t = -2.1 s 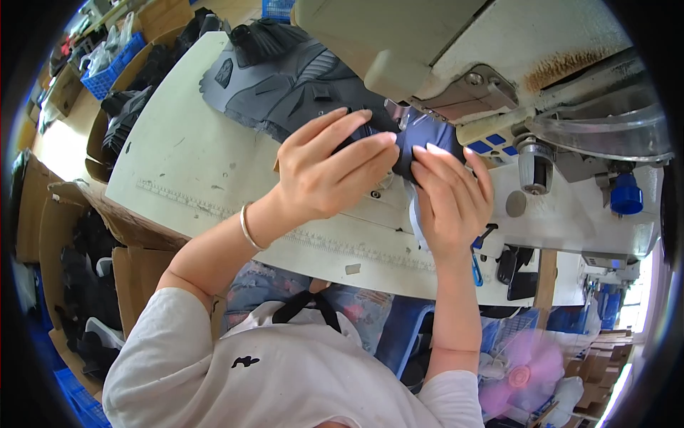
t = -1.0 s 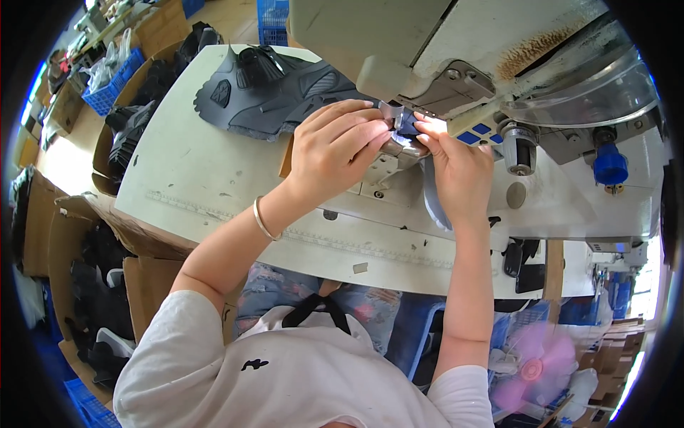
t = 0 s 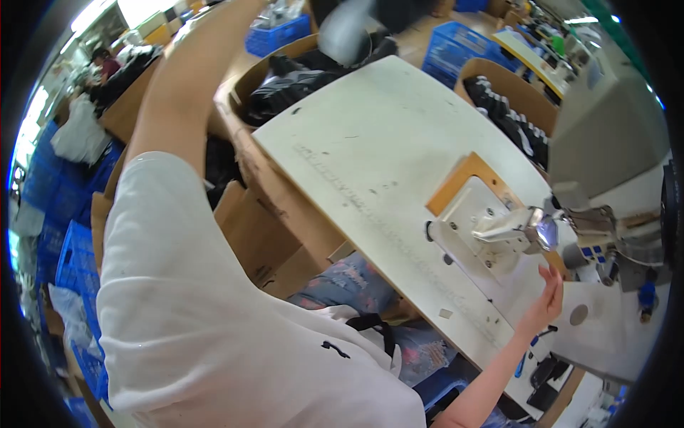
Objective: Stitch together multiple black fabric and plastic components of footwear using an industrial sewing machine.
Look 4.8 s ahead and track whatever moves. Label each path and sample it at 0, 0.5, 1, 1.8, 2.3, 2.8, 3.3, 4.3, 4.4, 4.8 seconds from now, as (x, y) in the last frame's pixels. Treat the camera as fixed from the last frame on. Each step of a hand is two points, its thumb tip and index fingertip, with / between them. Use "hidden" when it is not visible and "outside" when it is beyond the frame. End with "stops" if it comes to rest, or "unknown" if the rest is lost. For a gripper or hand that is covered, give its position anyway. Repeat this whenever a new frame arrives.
black shoe upper with sewn lining: (379, 16) (181, 163) hidden hidden hidden hidden hidden hidden hidden hidden
black fabric shoe lining with white label: hidden hidden hidden outside outside (474, 386) (444, 335) (419, 215) (417, 184) (525, 109)
left hand: outside (145, 198)/(151, 190) (222, 138)/(202, 152) (548, 388)/(509, 426) (459, 384)/(439, 386) (451, 356)/(498, 329) (434, 273)/(470, 238) (409, 150)/(423, 157) (391, 102)/(410, 109) (512, 77)/(521, 77)
right hand: (553, 280)/(551, 264) (535, 273)/(566, 265) (537, 256)/(547, 236) outside outside (478, 360)/(474, 362) (483, 329)/(503, 323) (488, 271)/(484, 267) (504, 284)/(501, 277) (545, 241)/(552, 234)

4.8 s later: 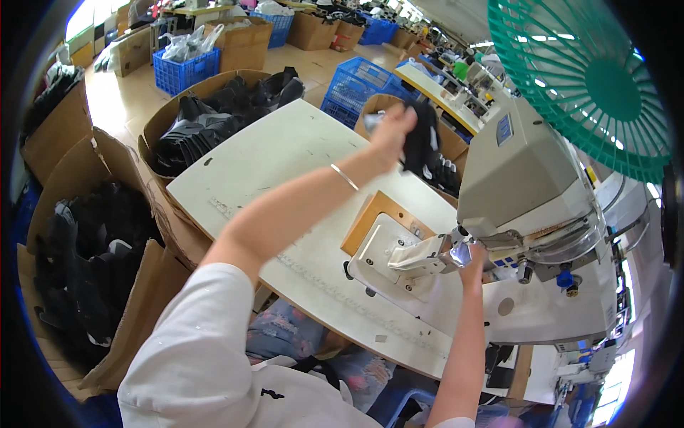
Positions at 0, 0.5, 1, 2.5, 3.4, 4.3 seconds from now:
black fabric shoe lining with white label: (421, 139) (437, 199) hidden (451, 220) (447, 221) (435, 217)
black molded shoe upper: hidden hidden hidden (205, 133) (208, 121) (303, 198)
left hand: (412, 113)/(421, 112) (430, 207)/(432, 187) (433, 224)/(444, 212) (420, 253)/(441, 233) (222, 149)/(217, 150) (277, 266)/(287, 253)
right hand: (452, 252)/(458, 244) (452, 240)/(462, 226) (469, 251)/(476, 242) (451, 278)/(458, 273) (458, 278)/(461, 274) (449, 277)/(454, 270)

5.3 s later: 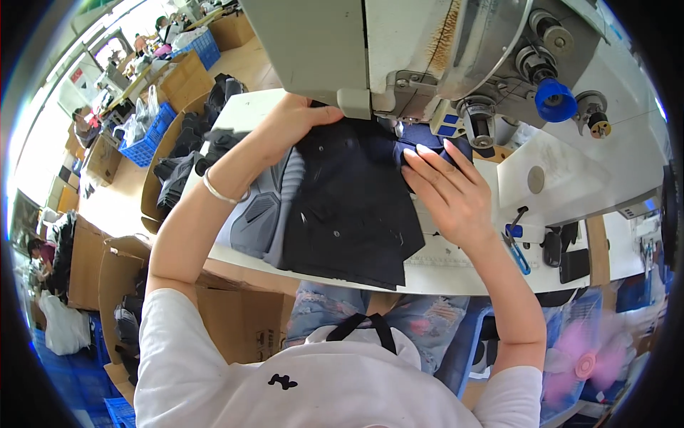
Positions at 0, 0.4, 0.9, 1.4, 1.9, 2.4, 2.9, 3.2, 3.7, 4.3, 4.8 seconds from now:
black fabric shoe lining with white label: (422, 144) (425, 143) (429, 142) (430, 141) (435, 143) (437, 143) (439, 143) (434, 153) (439, 148) (439, 150) (438, 168)
black molded shoe upper: (315, 198) (314, 186) (316, 173) (314, 172) (318, 169) (318, 159) (340, 163) (308, 142) (311, 153) (315, 140) (313, 137)
left hand: (346, 104)/(343, 99) (348, 102)/(344, 93) (353, 91)/(351, 75) (350, 96)/(355, 75) (356, 95)/(360, 76) (359, 98)/(364, 83) (345, 171)/(364, 128) (374, 187)/(384, 165) (382, 214)/(402, 193) (382, 204)/(393, 190) (370, 193)/(385, 172)
right hand: (419, 184)/(412, 171) (417, 184)/(412, 174) (419, 184)/(417, 178) (424, 187)/(420, 174) (425, 187)/(423, 176) (423, 183)/(421, 172) (426, 186)/(423, 173) (430, 190)/(426, 179) (427, 194)/(421, 182) (421, 188)/(419, 177) (432, 223)/(427, 186)

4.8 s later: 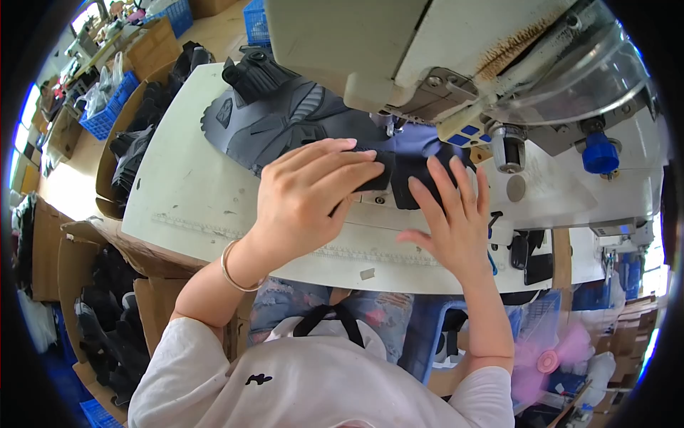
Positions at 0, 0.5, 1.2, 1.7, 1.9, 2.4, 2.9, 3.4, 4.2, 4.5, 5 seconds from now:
black fabric shoe lining with white label: (419, 166) (419, 150) (416, 150) (414, 144) (416, 142) (422, 151) (419, 148) (417, 145) (416, 138) stops
black molded shoe upper: (291, 123) (296, 121) (294, 125) (291, 121) (290, 121) (295, 119) (291, 118) (289, 118) (287, 110) stops
left hand: (346, 189)/(366, 168) (343, 188)/(366, 168) (350, 191)/(368, 180) (356, 183)/(372, 171) (357, 177)/(374, 164) (367, 186)/(373, 176) (367, 186)/(372, 177) (365, 187)/(368, 178) (373, 163)/(376, 154) (368, 171)/(373, 153) (369, 172)/(373, 160)
right hand: (407, 222)/(406, 184) (412, 193)/(402, 176) (410, 197)/(398, 181) (413, 187)/(402, 174) (409, 185)/(406, 169) (403, 191)/(403, 188) (401, 189)/(401, 190) (399, 192)/(399, 187) (403, 174)/(403, 165) stops

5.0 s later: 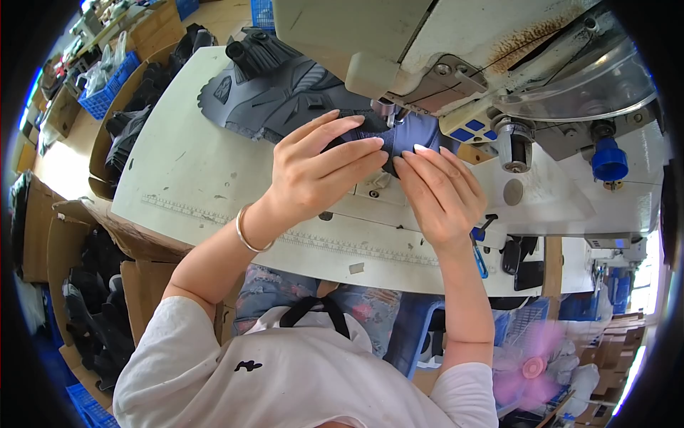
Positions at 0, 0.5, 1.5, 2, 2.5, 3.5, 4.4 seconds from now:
black molded shoe upper: (286, 94) (287, 92) (283, 89) (240, 62) hidden hidden hidden
black fabric shoe lining with white label: hidden hidden hidden hidden hidden (421, 398) (406, 276)
left hand: (368, 164)/(372, 152) (367, 161)/(375, 152) (367, 131)/(372, 122) (332, 76)/(345, 71) unknown
right hand: (402, 170)/(402, 161) (401, 173)/(403, 163) (402, 145)/(410, 133) (321, 311)/(306, 303) (350, 266)/(350, 250) (413, 369)/(420, 370) (432, 372)/(441, 355)

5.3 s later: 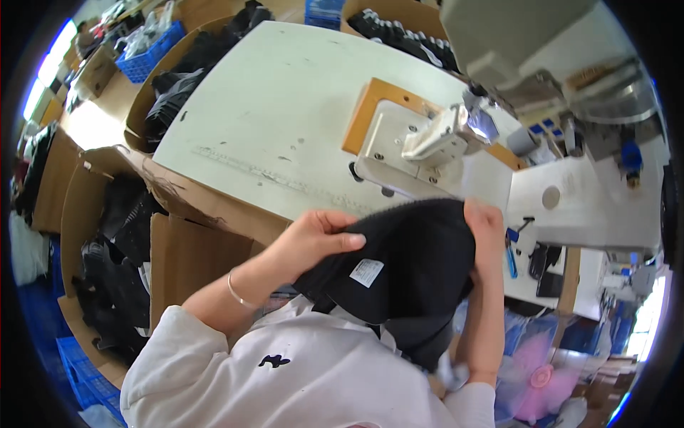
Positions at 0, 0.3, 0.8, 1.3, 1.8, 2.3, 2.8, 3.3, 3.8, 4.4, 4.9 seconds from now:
black fabric shoe lining with white label: (401, 273) (308, 172) outside (414, 64) (441, 131) (437, 123) (469, 105) (480, 111) (474, 109) (449, 103) (417, 104)
black molded shoe upper: hidden hidden hidden hidden hidden hidden (149, 113) (167, 106) (171, 98) (274, 66) (287, 111)
left hand: (351, 234)/(365, 221) (243, 78)/(263, 77) outside (428, 87)/(440, 75) (427, 111)/(440, 96) (431, 119)/(447, 104) (201, 59)/(192, 66) (190, 99)/(178, 103) (181, 86)/(174, 94) (266, 105)/(269, 110) (327, 118)/(327, 92)
right hand: (450, 205)/(450, 223) (441, 198)/(435, 191) (454, 118)/(453, 114) (485, 127)/(489, 125) (486, 154)/(492, 148) (478, 156)/(478, 143) (484, 169)/(486, 150) (489, 173)/(492, 152) (492, 174)/(487, 151) (486, 160)/(482, 143) (477, 160)/(473, 140)

